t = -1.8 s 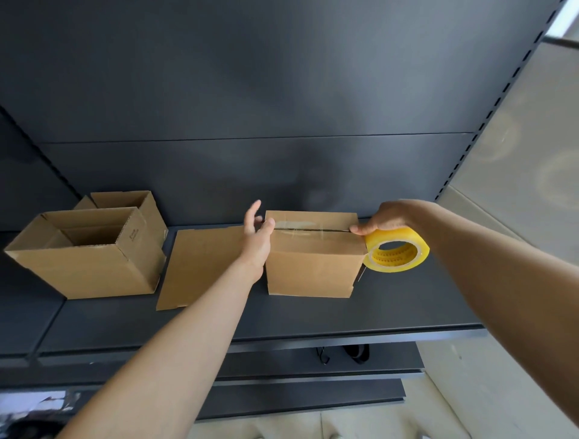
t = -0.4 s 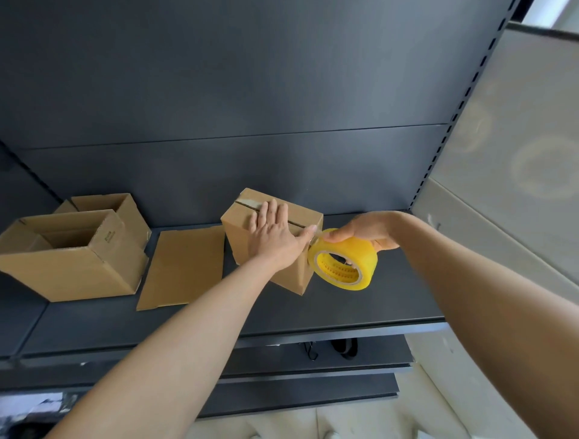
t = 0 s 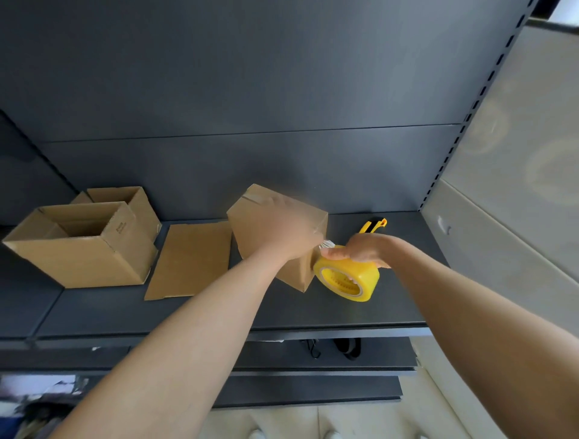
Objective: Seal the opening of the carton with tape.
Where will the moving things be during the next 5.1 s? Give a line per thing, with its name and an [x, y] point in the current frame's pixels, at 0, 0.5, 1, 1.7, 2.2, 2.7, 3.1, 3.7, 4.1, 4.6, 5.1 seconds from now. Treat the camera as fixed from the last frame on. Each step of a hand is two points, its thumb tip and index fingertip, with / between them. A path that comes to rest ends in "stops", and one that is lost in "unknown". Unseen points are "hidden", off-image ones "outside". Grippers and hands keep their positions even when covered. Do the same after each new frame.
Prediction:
larger brown carton with taped seam: [274, 238] [272, 229] [263, 220] [269, 220] stops
yellow tape roll: [346, 275] [326, 281] [297, 281] [299, 279] [302, 276] [299, 276] [296, 276] [311, 298] [349, 279] [386, 248] [388, 257]
yellow and black utility knife: [371, 228] [371, 228] [371, 228] [367, 243] [357, 249] [318, 235] [306, 240] [338, 258] [377, 236] [358, 229] [358, 229]
left hand: [321, 233]/[289, 196] [309, 238]/[292, 197] [274, 231]/[265, 219] [277, 248]/[270, 257] [279, 249]/[274, 254] [282, 249]/[272, 255] [282, 247]/[271, 258] [299, 269]/[295, 269] [330, 253]/[329, 253] [367, 234]/[368, 234] [345, 236]/[343, 236]
right hand: [314, 253]/[341, 259] [307, 267]/[315, 268] [303, 279]/[299, 271] [366, 251]/[357, 245] [361, 252]/[351, 235] [312, 243]/[311, 231] [308, 247]/[299, 236] [352, 261]/[339, 252] [350, 235]/[361, 246] [370, 224]/[374, 227] [358, 240]/[362, 242]

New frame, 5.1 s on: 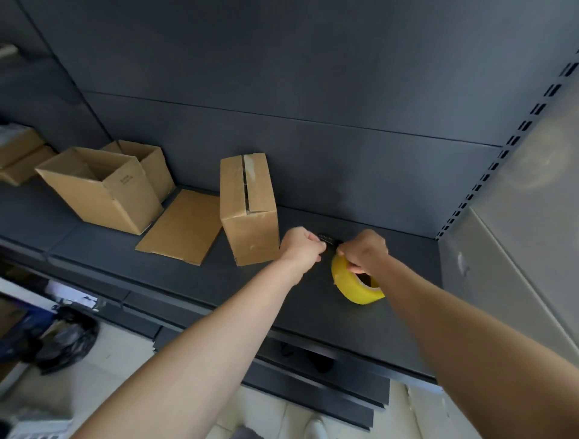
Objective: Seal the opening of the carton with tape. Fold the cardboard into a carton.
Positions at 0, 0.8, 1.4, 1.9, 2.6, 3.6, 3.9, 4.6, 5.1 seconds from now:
larger brown carton with taped seam: [249, 208] [243, 206] [237, 207] [234, 207] [228, 205] [252, 194] [238, 186] [28, 229] [25, 222]
left hand: [322, 243]/[320, 242] [253, 184]/[255, 169] [255, 187]/[253, 165] [258, 203]/[256, 168] [251, 168]/[249, 148] [218, 169]/[215, 172] [192, 217]/[201, 194] [15, 261]/[21, 242] [32, 242]/[37, 226]
right hand: [343, 251]/[346, 255] [247, 207]/[278, 224] [243, 216]/[280, 219] [249, 219]/[283, 217] [252, 202]/[245, 223] [308, 160]/[305, 185] [272, 145]/[291, 182] [74, 187]/[108, 214] [60, 207]/[92, 226]

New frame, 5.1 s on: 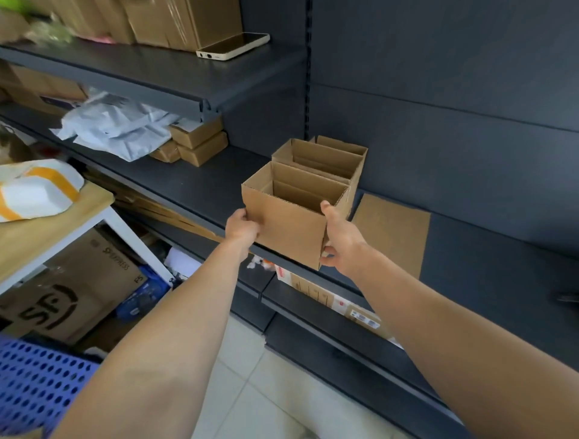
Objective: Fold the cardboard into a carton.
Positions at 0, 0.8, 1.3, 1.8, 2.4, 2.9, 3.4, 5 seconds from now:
larger brown carton with taped seam: [291, 213] [297, 203] [297, 203] [297, 203] [297, 203] [297, 203] [297, 203] [435, 211]
smaller foldable brown cardboard carton: [391, 234] [391, 234] [391, 234] [391, 234] [387, 234] [405, 241] [466, 265] [463, 276]
left hand: [257, 229]/[256, 213] [341, 265]/[345, 264] [337, 259]/[339, 261] [345, 264]/[342, 264] [366, 262]/[354, 246] [378, 257]/[361, 248] [403, 213]/[409, 208] [397, 169]/[386, 170]
right hand: [320, 202]/[322, 224] [390, 220]/[386, 234] [362, 190]/[368, 200] [373, 211]/[373, 228] [393, 244]/[404, 255] [422, 258]/[428, 262] [444, 227]/[443, 232] [500, 174]/[488, 185]

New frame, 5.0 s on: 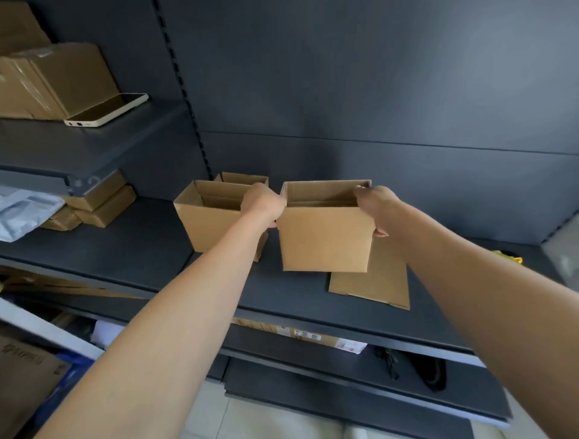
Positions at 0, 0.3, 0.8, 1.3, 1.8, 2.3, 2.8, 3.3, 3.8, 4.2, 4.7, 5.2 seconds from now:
larger brown carton with taped seam: [326, 226] [307, 207] [295, 212] stops
smaller foldable brown cardboard carton: [375, 276] [375, 276] [375, 276] [368, 271] [423, 266] [417, 278] [425, 285] [428, 288] [432, 284] [450, 289] [435, 277] [431, 274]
left hand: [283, 199]/[276, 201] [268, 191]/[268, 193] [317, 195]/[322, 197] [351, 259]/[339, 254] [388, 234]/[383, 232] [406, 232]/[366, 218] [400, 245]/[373, 233] [404, 262]/[393, 243] [413, 260]/[396, 238] [418, 248]/[393, 236] [409, 250]/[384, 242] [411, 245]/[378, 243]
right hand: [357, 189]/[355, 197] [333, 187]/[339, 198] [370, 220]/[373, 220] [393, 260]/[396, 265] [441, 241]/[436, 241] [426, 250]/[412, 244] [432, 250]/[434, 264] [465, 250]/[450, 250] [449, 229]/[451, 238] [468, 253]/[495, 292] [469, 278]/[483, 267] [465, 271]/[450, 240]

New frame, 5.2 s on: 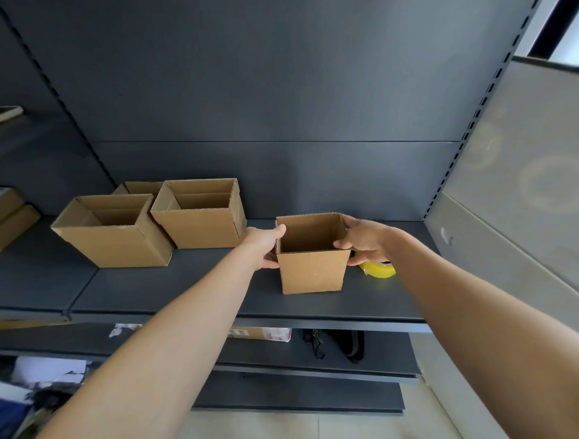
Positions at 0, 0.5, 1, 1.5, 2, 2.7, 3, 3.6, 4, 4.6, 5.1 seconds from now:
left hand: [288, 230]/[267, 233] [282, 238]/[282, 238] [295, 236]/[285, 242] [288, 233]/[282, 245] [302, 238]/[287, 245] [305, 247]/[287, 246] [303, 247]/[289, 247] [298, 248]/[285, 243] [297, 237]/[297, 248] [301, 264]/[301, 247] [305, 248]/[300, 245]
right hand: [333, 247]/[326, 222] [332, 252]/[334, 226] [341, 230]/[335, 230] [346, 227]/[337, 228] [343, 231]/[341, 225] [342, 234]/[338, 228] [329, 244]/[331, 232] [335, 242]/[332, 228] [343, 244]/[333, 227] [351, 208]/[335, 229] [338, 214]/[338, 230]

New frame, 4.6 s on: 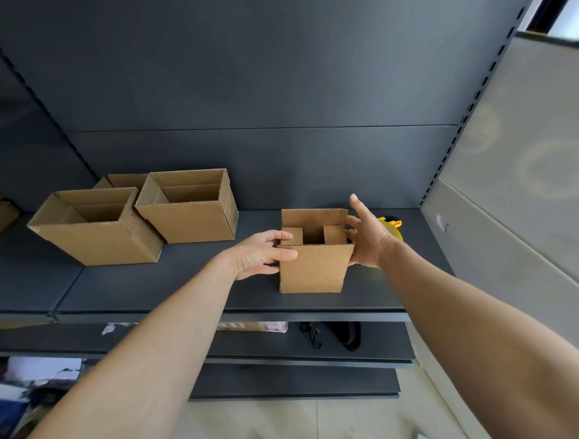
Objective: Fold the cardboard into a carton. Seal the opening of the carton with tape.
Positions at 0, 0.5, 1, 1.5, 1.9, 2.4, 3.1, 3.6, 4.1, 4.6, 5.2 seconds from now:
yellow tape roll: [385, 238] [385, 238] [385, 238] [385, 238] [385, 238] [385, 238] [382, 226] [364, 214] [338, 216] [331, 215] [331, 223]
left hand: [296, 257]/[296, 240] [300, 241]/[294, 237] [300, 234]/[278, 229] [299, 232]/[292, 213] [297, 229]/[298, 231] [309, 233]/[298, 232] [306, 231]/[302, 230] [308, 231]/[302, 232] [306, 197]/[309, 227] [310, 217]/[304, 223] [285, 221]/[280, 221]
right hand: [347, 197]/[331, 220] [333, 204]/[333, 220] [329, 204]/[330, 220] [327, 228]/[322, 228] [324, 236]/[321, 228] [331, 240]/[330, 227] [384, 229]/[385, 236] [334, 192]/[345, 201] [315, 197]/[333, 204] [310, 191]/[340, 206] [308, 215]/[318, 211]

